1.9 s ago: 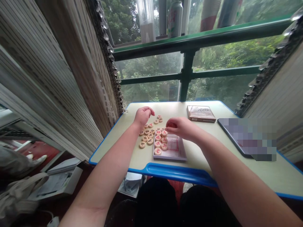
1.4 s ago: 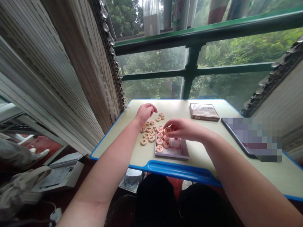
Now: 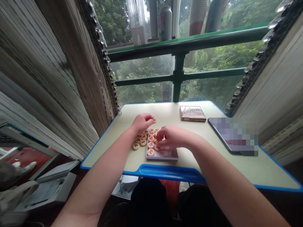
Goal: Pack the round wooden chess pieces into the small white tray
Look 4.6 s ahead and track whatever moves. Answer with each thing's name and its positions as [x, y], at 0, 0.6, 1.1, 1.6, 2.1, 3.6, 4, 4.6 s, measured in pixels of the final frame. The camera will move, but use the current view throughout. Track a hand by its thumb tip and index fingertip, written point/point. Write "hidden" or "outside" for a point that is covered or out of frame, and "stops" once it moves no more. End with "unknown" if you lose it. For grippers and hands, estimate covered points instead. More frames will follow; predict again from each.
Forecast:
right hand: [159, 145]/[160, 144] [159, 146]/[160, 142] [161, 144]/[161, 144] [159, 143]/[160, 142] [159, 143]/[158, 140] [158, 140]/[158, 138] [158, 139]/[157, 135] [167, 116]/[166, 118]

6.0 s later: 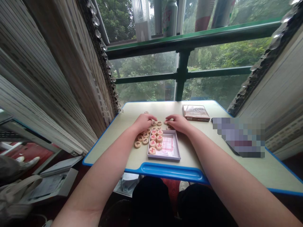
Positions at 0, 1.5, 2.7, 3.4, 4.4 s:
round wooden chess piece with red character: hidden hidden [149, 124] [161, 118] [164, 128]
left hand: [151, 121]/[157, 121] [138, 123]/[135, 127] [149, 124]/[150, 123] [160, 120]/[162, 121] [157, 128]/[155, 130]
right hand: [166, 121]/[166, 120] [169, 123]/[164, 118] [165, 122]/[165, 120] [161, 121]/[160, 115] [163, 129]/[165, 128]

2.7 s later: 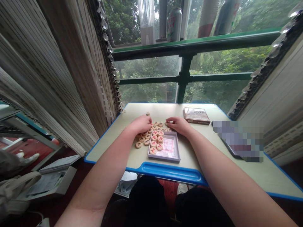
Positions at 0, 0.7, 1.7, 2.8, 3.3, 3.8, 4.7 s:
round wooden chess piece with red character: [150, 125] [163, 120] [164, 129] [158, 145] [157, 146] [158, 146] [162, 143]
left hand: [151, 125]/[151, 123] [161, 121]/[163, 122] [158, 128]/[156, 131] [160, 128]/[151, 131] [159, 129]/[160, 129] [152, 135]/[156, 137] [151, 136]/[148, 140]
right hand: [166, 123]/[166, 121] [162, 122]/[162, 116] [165, 130]/[166, 129] [162, 148]/[165, 146] [162, 148]/[166, 148] [163, 148]/[166, 150] [177, 139]/[181, 146]

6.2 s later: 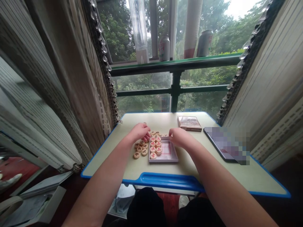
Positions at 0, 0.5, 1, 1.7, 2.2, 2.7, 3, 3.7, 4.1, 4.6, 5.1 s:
round wooden chess piece with red character: hidden hidden hidden hidden [148, 132] [149, 130] [154, 128] [155, 127] [160, 129] [167, 150] [165, 153]
left hand: [150, 128]/[151, 131] [150, 128]/[150, 126] [148, 129]/[151, 127] [145, 130]/[151, 128] [145, 133]/[148, 132] [148, 133]/[149, 129] [154, 130]/[154, 127] [157, 130]/[155, 127] [154, 131]/[155, 130] [151, 133]/[150, 134] [150, 132]/[150, 134]
right hand: [172, 137]/[170, 137] [170, 135]/[169, 136] [174, 126]/[172, 126] [171, 126]/[169, 127] [171, 127]/[168, 128] [169, 127]/[167, 128] [161, 129]/[161, 131] [157, 127]/[158, 128] [160, 130]/[160, 129] [169, 151]/[168, 149] [166, 154]/[168, 154]

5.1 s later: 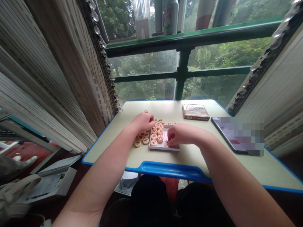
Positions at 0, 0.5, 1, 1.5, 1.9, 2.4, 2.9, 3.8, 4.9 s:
round wooden chess piece with red character: [168, 144] [167, 144] [163, 144] [161, 144] stops
left hand: [152, 122]/[152, 124] [152, 122]/[151, 124] [152, 123]/[152, 124] [152, 122]/[152, 123] [152, 122]/[152, 123] [152, 122]/[152, 123] [152, 122]/[152, 123] [147, 106]/[148, 117] [151, 122]/[146, 123]
right hand: [170, 145]/[172, 144] [172, 146]/[170, 144] [169, 146]/[167, 144] [168, 145]/[168, 143] [166, 144]/[167, 142] [167, 138]/[166, 136] [161, 140]/[160, 138] [170, 119]/[169, 121] [167, 118]/[166, 119]

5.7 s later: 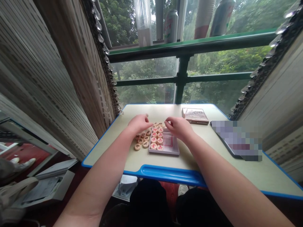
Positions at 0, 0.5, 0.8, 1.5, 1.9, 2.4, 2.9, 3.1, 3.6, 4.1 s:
round wooden chess piece with red character: [152, 125] [158, 123] [159, 122] [160, 119] [160, 117] [160, 118] [160, 117] [160, 118] [162, 121] [160, 146]
left hand: [152, 124]/[148, 125] [158, 122]/[159, 122] [159, 122]/[159, 123] [160, 120]/[160, 117] [160, 121]/[160, 116] [162, 120]/[161, 117] [161, 119]/[163, 115] [162, 120]/[164, 117] [161, 123]/[162, 121] [158, 116]/[157, 119]
right hand: [166, 121]/[165, 123] [160, 125]/[158, 122] [159, 124]/[160, 124] [163, 121]/[162, 120] [162, 120]/[163, 120] [163, 122]/[162, 119] [161, 121]/[162, 118] [161, 121]/[161, 118] [162, 121]/[165, 122] [163, 145]/[162, 145]

